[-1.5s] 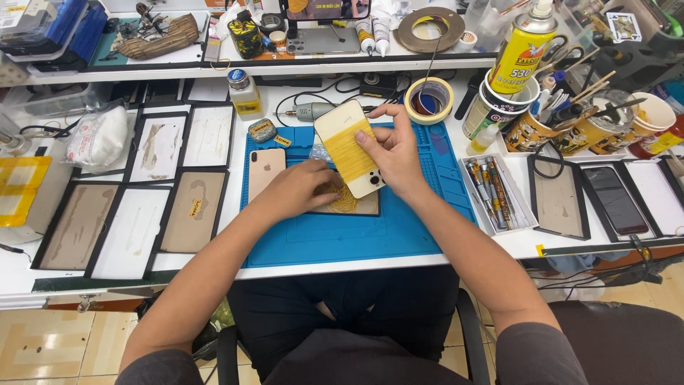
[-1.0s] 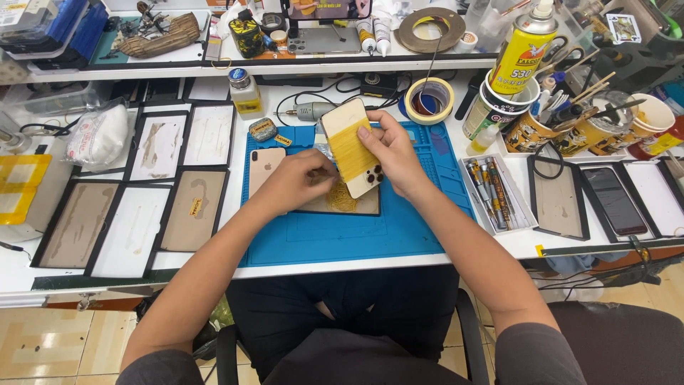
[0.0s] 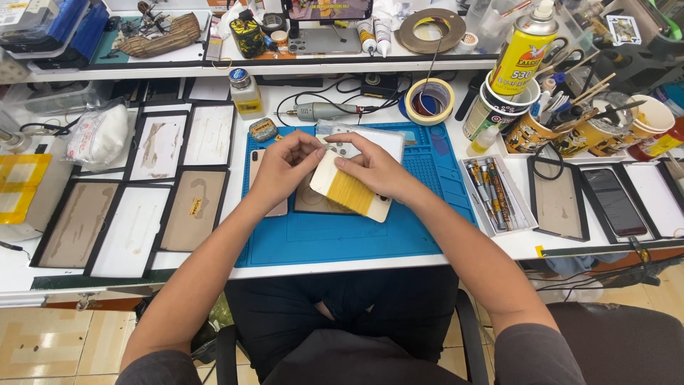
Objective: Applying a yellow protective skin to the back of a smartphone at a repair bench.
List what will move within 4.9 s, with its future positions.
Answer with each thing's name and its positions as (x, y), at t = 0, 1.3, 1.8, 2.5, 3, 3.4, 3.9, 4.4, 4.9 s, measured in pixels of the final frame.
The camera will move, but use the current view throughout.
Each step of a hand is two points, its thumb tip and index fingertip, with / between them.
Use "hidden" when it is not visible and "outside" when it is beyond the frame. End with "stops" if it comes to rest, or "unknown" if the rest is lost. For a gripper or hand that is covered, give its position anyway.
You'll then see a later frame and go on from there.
gold smartphone wrapped in yellow bands: (351, 187) (355, 181) (361, 169) (371, 170) (366, 203) (372, 205) (367, 201) (360, 170) (348, 162)
yellow rubber band: (324, 149) (330, 150) (335, 145) (343, 168) (342, 203) (338, 212) (340, 205) (343, 151) (335, 142)
left hand: (324, 150)/(325, 144) (319, 157)/(321, 157) (318, 156)/(319, 165) (328, 180)/(318, 190) (330, 171)/(339, 165) (340, 189)/(326, 211) (334, 178)/(339, 182) (330, 167)/(339, 151) (317, 147)/(318, 126)
right hand: (339, 160)/(329, 141) (342, 150)/(329, 133) (354, 138)/(343, 125) (362, 136)/(354, 138) (337, 187)/(335, 184) (352, 183)/(346, 184) (340, 190)/(340, 187) (353, 142)/(349, 137) (351, 140)/(345, 127)

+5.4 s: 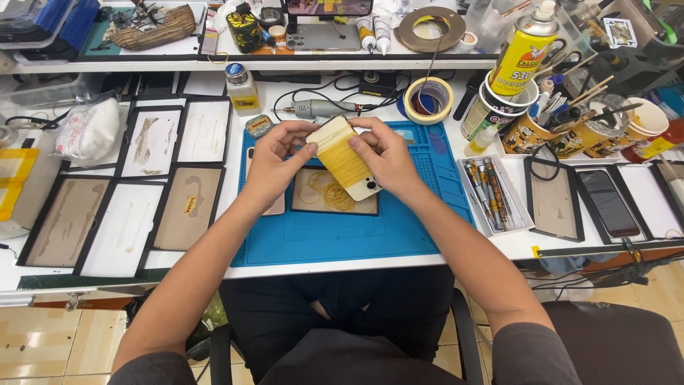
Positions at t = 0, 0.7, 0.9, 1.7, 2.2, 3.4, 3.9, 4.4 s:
left hand: (317, 144)/(317, 122) (322, 149)/(320, 130) (313, 141)/(312, 122) (314, 142)/(312, 135) (315, 143)/(313, 134) (313, 144)/(318, 136) stops
right hand: (352, 139)/(347, 124) (354, 138)/(348, 121) (343, 149)/(343, 117) (363, 130)/(366, 111) stops

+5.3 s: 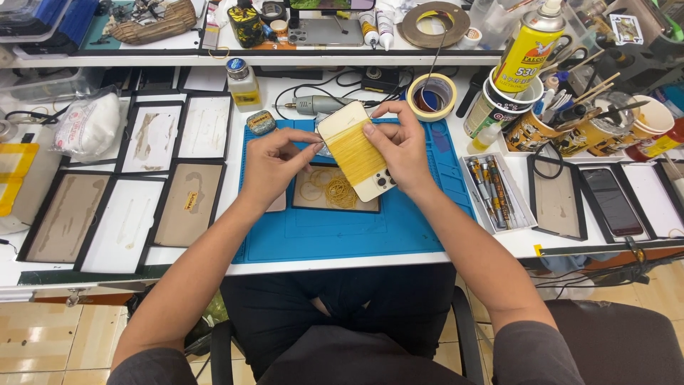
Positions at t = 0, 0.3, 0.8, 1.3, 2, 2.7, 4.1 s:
gold smartphone wrapped in yellow bands: (357, 151) (357, 151) (357, 151) (373, 133) (368, 139) (363, 160) (357, 187)
yellow rubber band: hidden hidden hidden hidden hidden (329, 163) (336, 203)
left hand: (318, 145)/(323, 136) (317, 146)/(324, 138) (320, 149)/(324, 140) (336, 191)/(337, 181) (335, 190)/(334, 185) (329, 164)/(330, 158) (329, 154)/(334, 148)
right hand: (369, 126)/(376, 117) (370, 126)/(377, 118) (369, 126)/(376, 116) (389, 107)/(382, 102) (380, 110)/(374, 115) (368, 124)/(362, 128) (339, 156)/(328, 143)

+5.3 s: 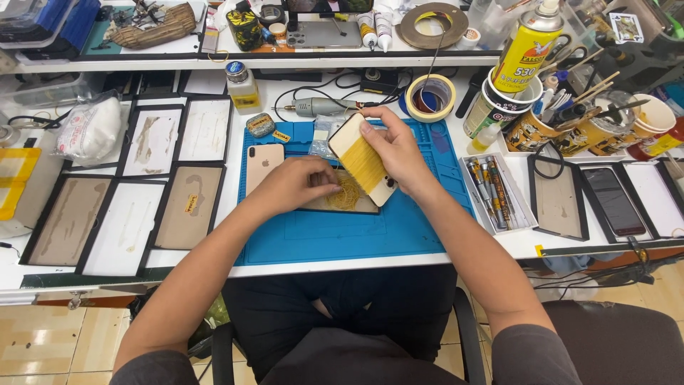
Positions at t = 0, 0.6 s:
gold smartphone wrapped in yellow bands: (363, 159) (358, 187)
left hand: (336, 189)/(337, 183) (316, 148)/(324, 138)
right hand: (366, 124)/(358, 114) (343, 158)/(333, 151)

